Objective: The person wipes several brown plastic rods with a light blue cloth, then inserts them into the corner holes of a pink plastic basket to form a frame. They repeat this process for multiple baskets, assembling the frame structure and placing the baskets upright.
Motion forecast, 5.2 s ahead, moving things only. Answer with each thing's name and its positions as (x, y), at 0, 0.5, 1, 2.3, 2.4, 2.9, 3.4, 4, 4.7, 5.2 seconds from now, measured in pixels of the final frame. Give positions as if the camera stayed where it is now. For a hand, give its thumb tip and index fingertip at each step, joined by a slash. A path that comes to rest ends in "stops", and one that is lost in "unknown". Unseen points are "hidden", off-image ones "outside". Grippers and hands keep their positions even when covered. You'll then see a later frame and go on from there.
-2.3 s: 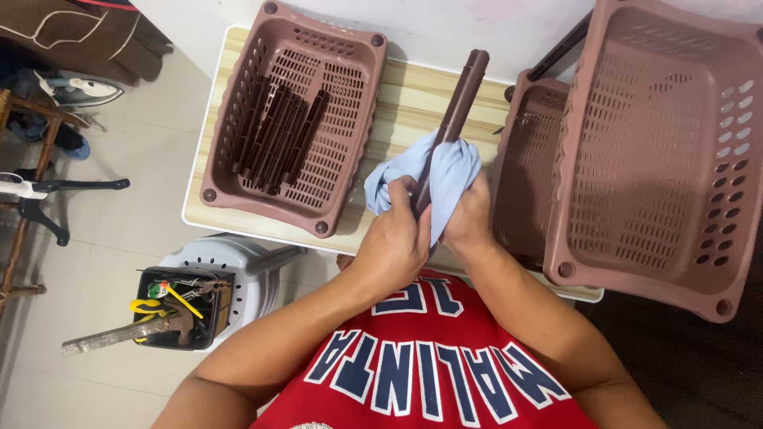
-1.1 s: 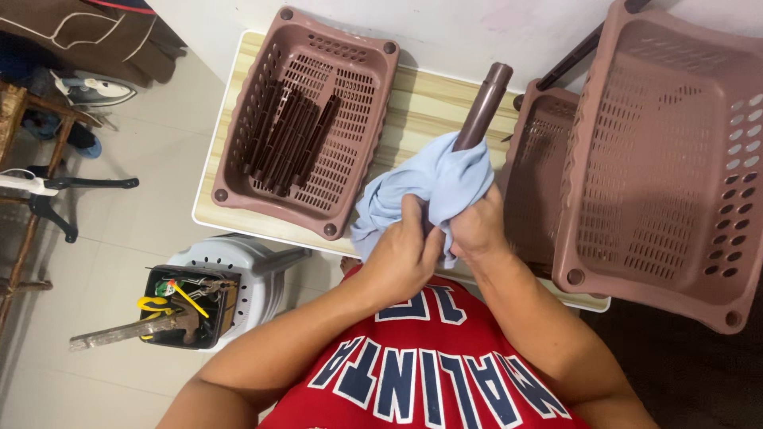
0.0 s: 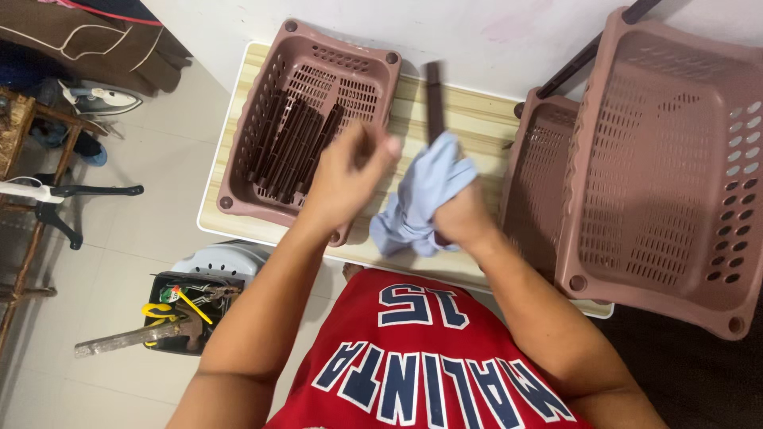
brown plastic rod: (438, 137) (378, 157) (385, 157) (364, 152) (348, 137) (380, 148) (420, 142) (378, 181) (386, 192) (401, 181)
light blue cloth: (422, 197) (406, 229) (426, 238) (424, 224) (422, 235) (412, 224) (436, 194) (442, 189) (436, 200) (455, 169)
left hand: (399, 145)/(395, 149) (355, 65)/(364, 109) (286, 46)/(309, 77) (270, 94)/(334, 123) (263, 84)/(330, 118) (362, 91)/(382, 105) (403, 153)/(413, 132) (412, 195)/(388, 153) (408, 203)/(396, 172) (417, 184)/(422, 125)
right hand: (417, 170)/(420, 165) (404, 214)/(388, 180) (447, 222)/(429, 201) (443, 180)/(413, 180) (443, 185)/(414, 186) (406, 216)/(398, 192) (427, 166)/(419, 151) (422, 192)/(441, 154) (418, 196)/(432, 176) (440, 162)/(462, 124)

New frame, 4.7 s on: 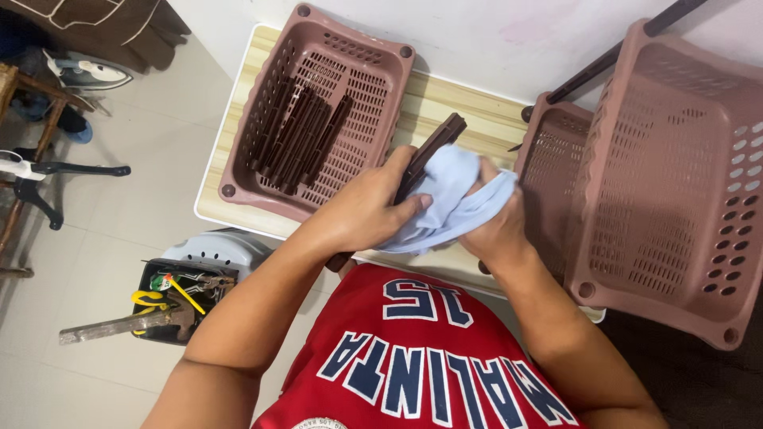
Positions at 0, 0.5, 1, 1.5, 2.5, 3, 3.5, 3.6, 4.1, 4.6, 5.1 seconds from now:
brown plastic rod: (401, 188) (419, 179) (427, 144) (431, 163) (425, 149) (427, 150) (430, 151) (430, 150) (429, 152) (430, 154) (438, 162)
light blue cloth: (451, 200) (474, 170) (480, 177) (451, 211) (442, 209) (446, 211) (419, 232) (430, 223) (446, 205) (440, 212) (478, 183)
left hand: (423, 201)/(412, 169) (435, 183)/(445, 122) (416, 197)/(408, 153) (413, 203)/(415, 162) (401, 168)/(419, 151) (397, 175)/(416, 152) (394, 177)/(420, 151) (394, 177)/(418, 152) (393, 180)/(418, 155) (397, 181)/(413, 152) (408, 194)/(401, 150)
right hand: (432, 194)/(448, 175) (460, 162)/(485, 123) (467, 170)/(490, 139) (424, 210)/(429, 188) (411, 223)/(410, 194) (424, 217)/(423, 193) (409, 233)/(399, 211) (418, 228)/(410, 204) (441, 203)/(427, 175) (440, 205)/(432, 179) (484, 176)/(483, 141)

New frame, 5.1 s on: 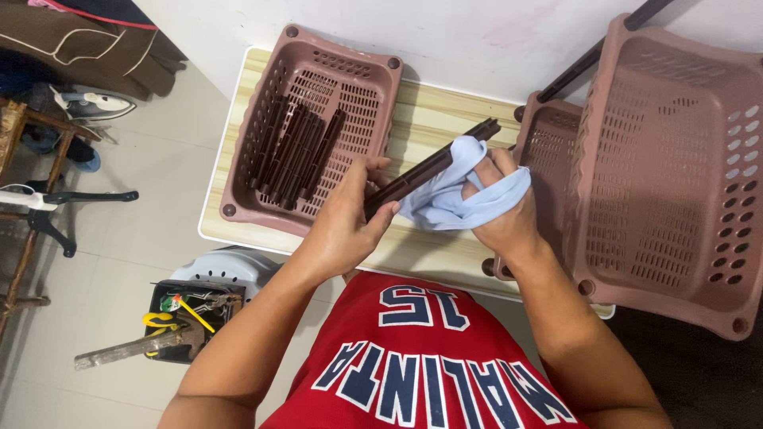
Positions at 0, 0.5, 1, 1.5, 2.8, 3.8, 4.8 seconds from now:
brown plastic rod: (421, 174) (425, 166) (429, 164) (416, 144) (695, 238) (648, 267) (633, 272)
light blue cloth: (463, 191) (456, 204) (449, 214) (417, 212) (448, 221) stops
left hand: (395, 207)/(385, 165) (400, 208)/(389, 172) (400, 211)/(392, 178) (378, 187)/(383, 161) (651, 286)/(694, 238) (662, 306)/(675, 258) (581, 292)/(594, 237)
right hand: (469, 184)/(463, 150) (457, 197)/(451, 167) (449, 201)/(442, 176) (433, 216)/(431, 208) (603, 284)/(617, 253) (602, 290)/(610, 260) (597, 301)/(616, 290)

